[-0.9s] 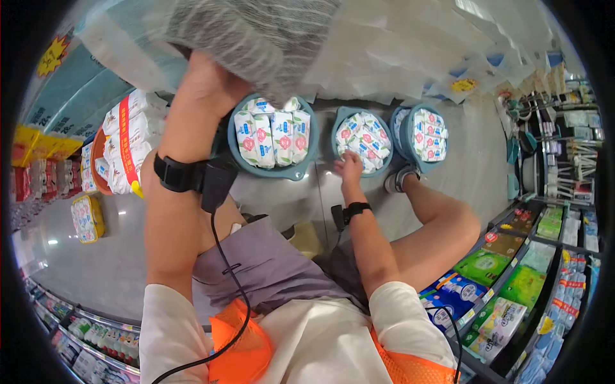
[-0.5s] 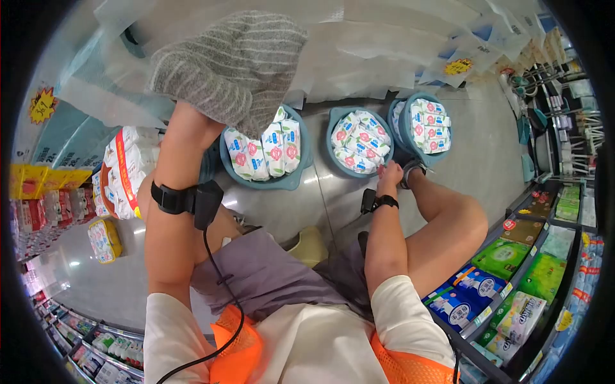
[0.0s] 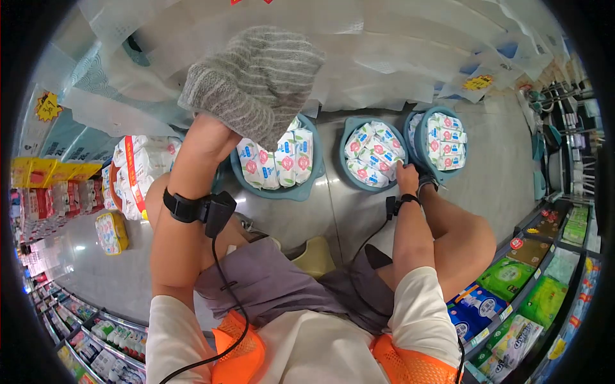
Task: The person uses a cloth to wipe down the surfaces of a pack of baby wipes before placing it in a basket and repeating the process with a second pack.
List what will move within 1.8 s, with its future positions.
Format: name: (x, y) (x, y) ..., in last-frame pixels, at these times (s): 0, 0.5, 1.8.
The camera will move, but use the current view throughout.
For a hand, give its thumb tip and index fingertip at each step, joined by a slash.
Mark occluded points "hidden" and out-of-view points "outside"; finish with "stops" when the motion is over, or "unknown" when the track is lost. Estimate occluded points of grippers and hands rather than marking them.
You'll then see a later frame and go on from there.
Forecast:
gray striped cloth: (255, 82) (274, 76) (314, 126)
white floral pack of baby wipes: (386, 165) (386, 165) (368, 133)
left hand: (242, 90)/(252, 69) (257, 112)/(258, 85) (319, 115)/(318, 123)
right hand: (400, 161)/(406, 167) (400, 161)/(403, 165) (433, 112)/(440, 114)

